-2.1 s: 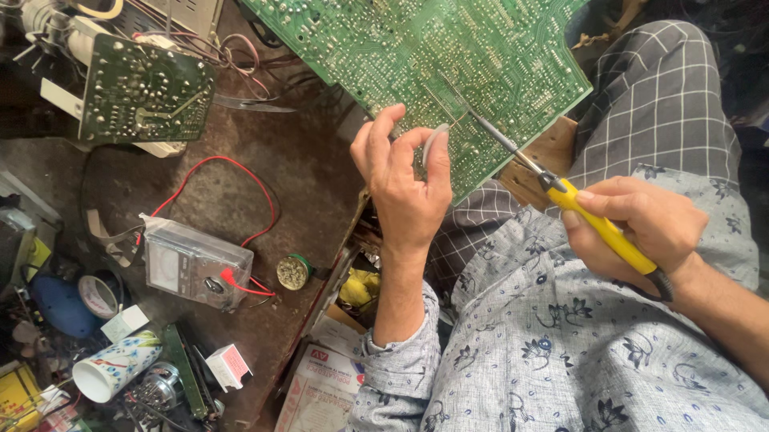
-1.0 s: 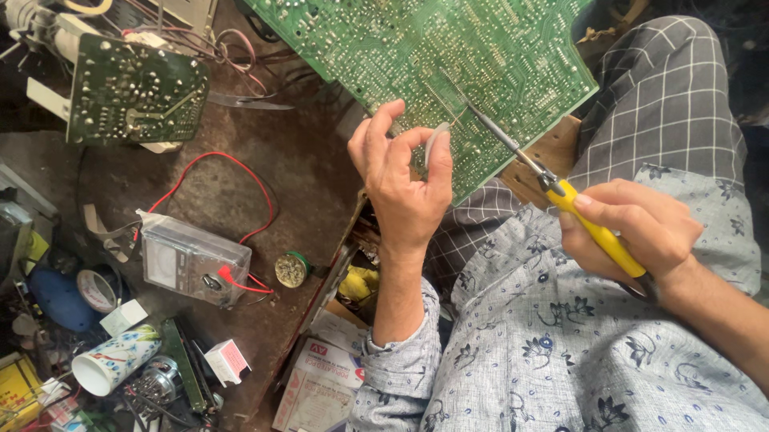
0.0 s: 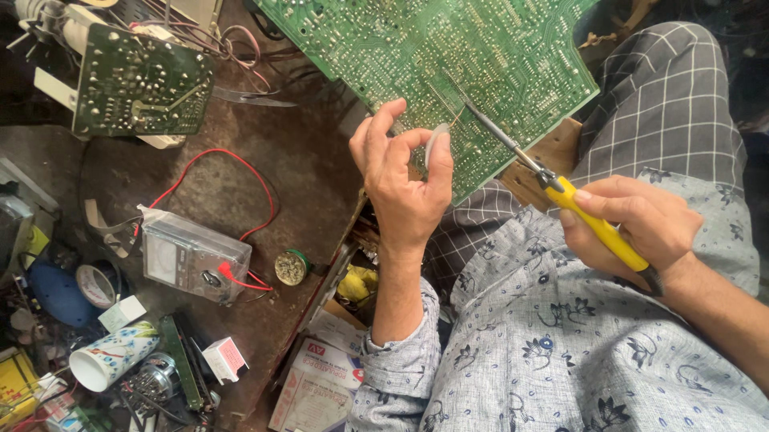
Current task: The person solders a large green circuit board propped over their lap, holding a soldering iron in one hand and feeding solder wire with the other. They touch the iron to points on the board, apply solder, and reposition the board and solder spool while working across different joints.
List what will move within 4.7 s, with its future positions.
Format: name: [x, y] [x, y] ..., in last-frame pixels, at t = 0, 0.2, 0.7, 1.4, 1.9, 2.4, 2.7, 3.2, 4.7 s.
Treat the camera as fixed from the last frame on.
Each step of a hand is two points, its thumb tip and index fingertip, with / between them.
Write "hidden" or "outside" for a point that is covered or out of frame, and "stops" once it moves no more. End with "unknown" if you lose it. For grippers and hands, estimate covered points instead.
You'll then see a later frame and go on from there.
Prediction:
yellow-handled soldering iron: [562, 193] [562, 192] [561, 192] [558, 190] [597, 212] [583, 194] [569, 187] [561, 191] [562, 188]
right hand: [567, 206]/[578, 197] [566, 199]/[581, 200] [566, 205]/[579, 198] [566, 202]/[581, 195] [602, 215]/[620, 202] [589, 199]/[606, 191] [578, 192]/[595, 184] [566, 201]/[580, 196] [567, 194]/[582, 193]

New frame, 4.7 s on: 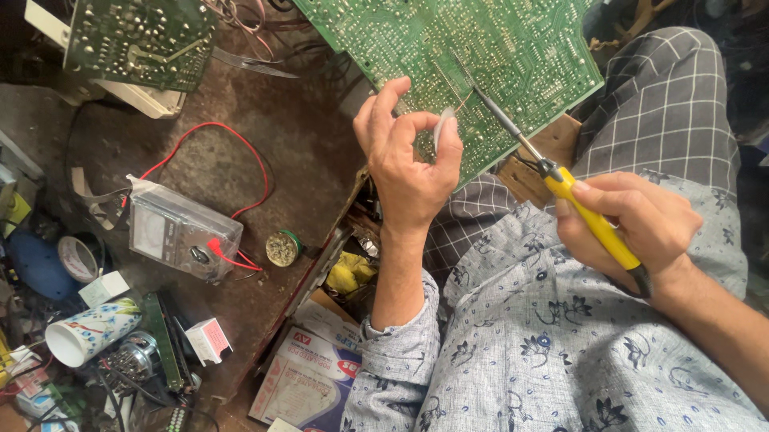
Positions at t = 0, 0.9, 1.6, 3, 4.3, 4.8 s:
yellow-handled soldering iron: [560, 182] [561, 184] [560, 187] [662, 179] [599, 172] [585, 175]
small white solder spool: [442, 127] [443, 131] [441, 133] [310, 356] [455, 127] [454, 129]
left hand: [451, 121]/[437, 125] [451, 125]/[437, 129] [451, 129]/[439, 131] [314, 354]/[310, 352] [458, 120]/[452, 127] [459, 122]/[449, 130]
right hand: [564, 190]/[580, 188] [565, 197]/[583, 192] [566, 198]/[581, 193] [683, 178]/[691, 159] [606, 178]/[625, 166] [592, 184]/[609, 176]

